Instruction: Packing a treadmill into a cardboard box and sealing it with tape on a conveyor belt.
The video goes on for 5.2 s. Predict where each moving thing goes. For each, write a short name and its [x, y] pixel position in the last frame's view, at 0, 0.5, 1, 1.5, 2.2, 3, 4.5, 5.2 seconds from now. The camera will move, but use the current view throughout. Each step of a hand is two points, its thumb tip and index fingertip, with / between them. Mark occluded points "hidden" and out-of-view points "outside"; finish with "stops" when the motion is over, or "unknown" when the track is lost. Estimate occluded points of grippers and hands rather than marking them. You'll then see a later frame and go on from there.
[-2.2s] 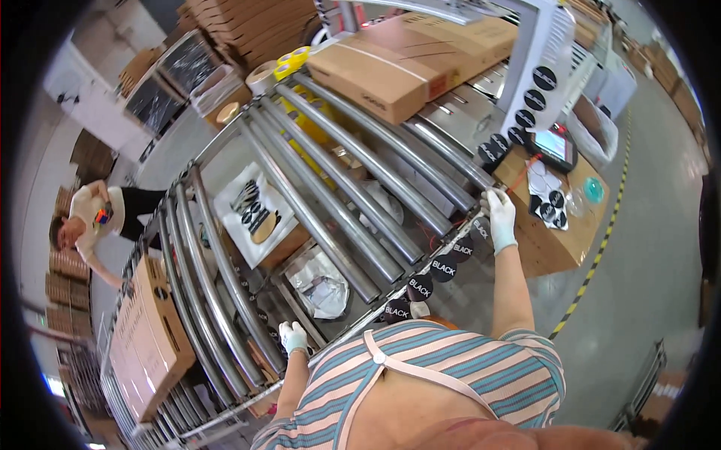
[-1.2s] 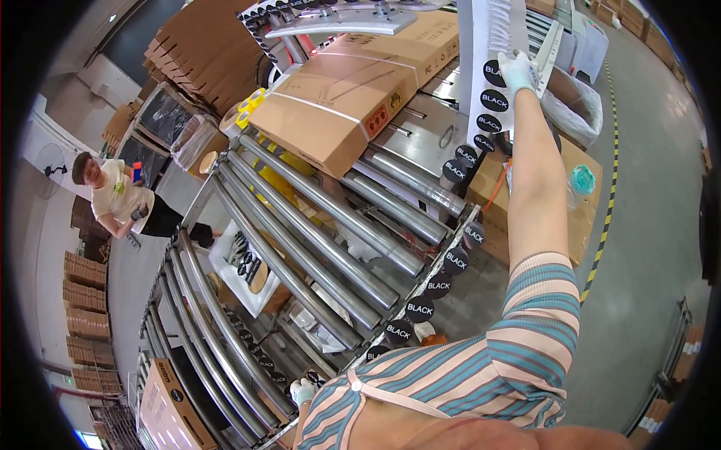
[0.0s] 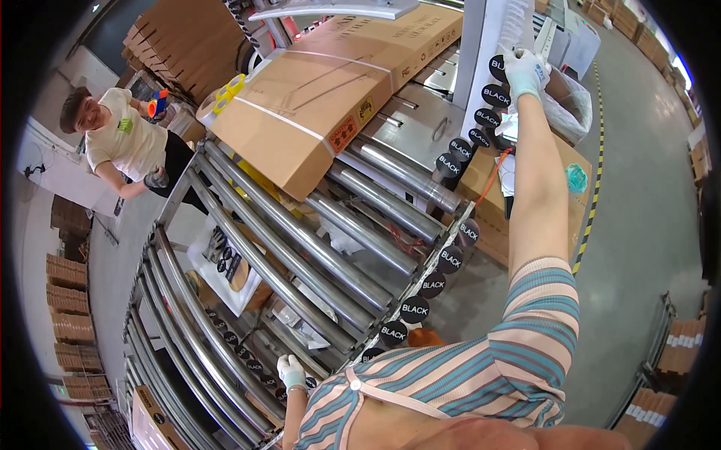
large cardboard treadmill box: [332, 88] [332, 88] [332, 88] [332, 88] [251, 147] [256, 176] stops
small white label sticker: [517, 53] [326, 185] [245, 233] [245, 227] hidden hidden hidden hidden
left hand: [290, 354]/[288, 356] [280, 323]/[277, 320] [254, 268]/[248, 256] [257, 231]/[259, 223] [270, 236]/[257, 220] [242, 333]/[228, 324] [219, 298]/[200, 280] [254, 363]/[236, 357]
right hand: [506, 51]/[515, 53] [333, 195]/[336, 192] [251, 244]/[253, 235] [244, 245]/[247, 237] [317, 276]/[313, 276] [318, 311]/[311, 310] [374, 293]/[365, 293] [369, 292]/[361, 293]

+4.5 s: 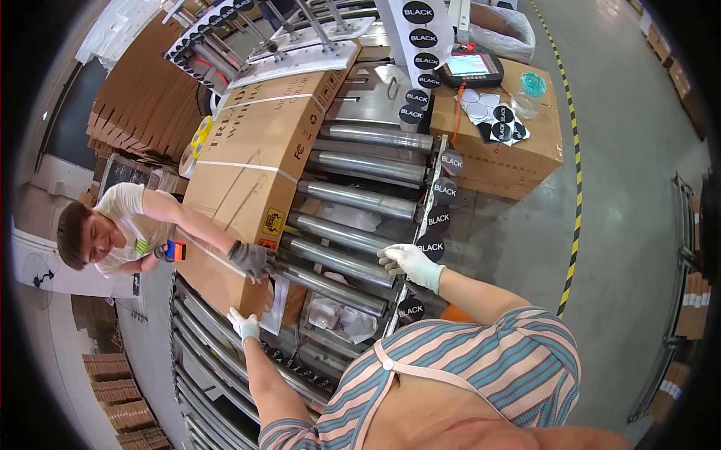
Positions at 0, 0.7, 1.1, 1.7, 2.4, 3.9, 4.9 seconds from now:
large cardboard treadmill box: [254, 163] [254, 163] [254, 163] [229, 235] [224, 217] [231, 236] [244, 215]
blue and orange tape dispenser: [172, 251] [172, 251] hidden hidden hidden hidden [238, 330]
left hand: [252, 316]/[230, 306] [303, 367]/[285, 367] [302, 382]/[285, 380] [256, 322]/[236, 314] [260, 297]/[233, 282] [258, 311]/[229, 295] [259, 305]/[231, 291]
right hand: [385, 251]/[378, 255] [381, 252]/[374, 257] [367, 280]/[362, 281] [329, 277]/[326, 280] [299, 289]/[298, 292] [288, 270]/[286, 275] [321, 301]/[312, 307]

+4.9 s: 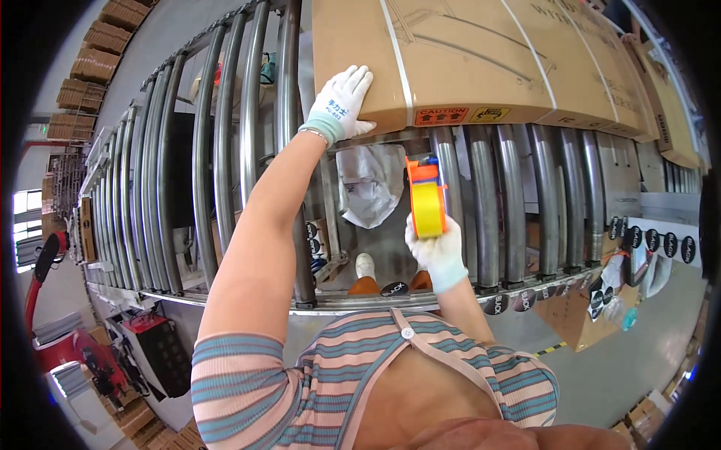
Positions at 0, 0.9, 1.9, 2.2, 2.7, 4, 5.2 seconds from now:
large cardboard treadmill box: [496, 62] [384, 109] [384, 109] [384, 109] [384, 109] [384, 109] [394, 113]
blue and orange tape dispenser: [427, 197] [364, 162] [369, 122] [380, 95] [386, 195] hidden hidden
left hand: [371, 120]/[369, 72] [283, 163]/[320, 160] outside outside [325, 93]/[307, 70] [348, 178]/[366, 150] [334, 171]/[345, 142]
right hand: [436, 212]/[423, 205] [374, 227]/[359, 205] [350, 147]/[368, 111] [351, 84]/[375, 59] [363, 226]/[392, 187] [395, 226]/[389, 221] [523, 227]/[509, 223]

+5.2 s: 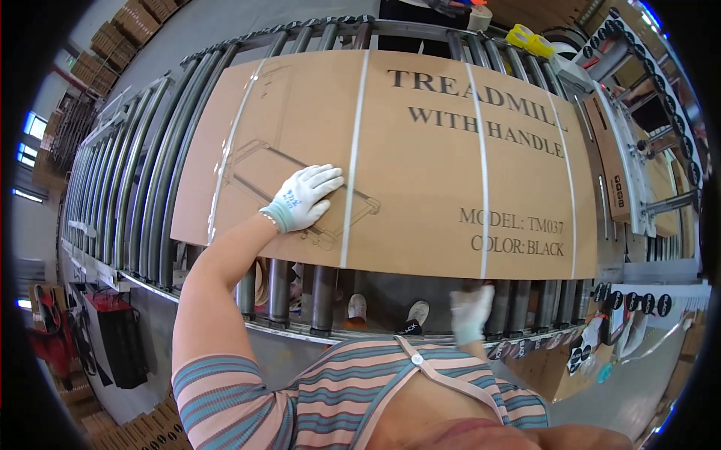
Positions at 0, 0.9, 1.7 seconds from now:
large cardboard treadmill box: [389, 163] [415, 170] [427, 188]
left hand: [325, 202]/[340, 179] [428, 239]/[430, 215] [464, 275]/[455, 238]
right hand: [487, 285]/[474, 280] [543, 257]/[530, 260] [538, 253]/[527, 263]

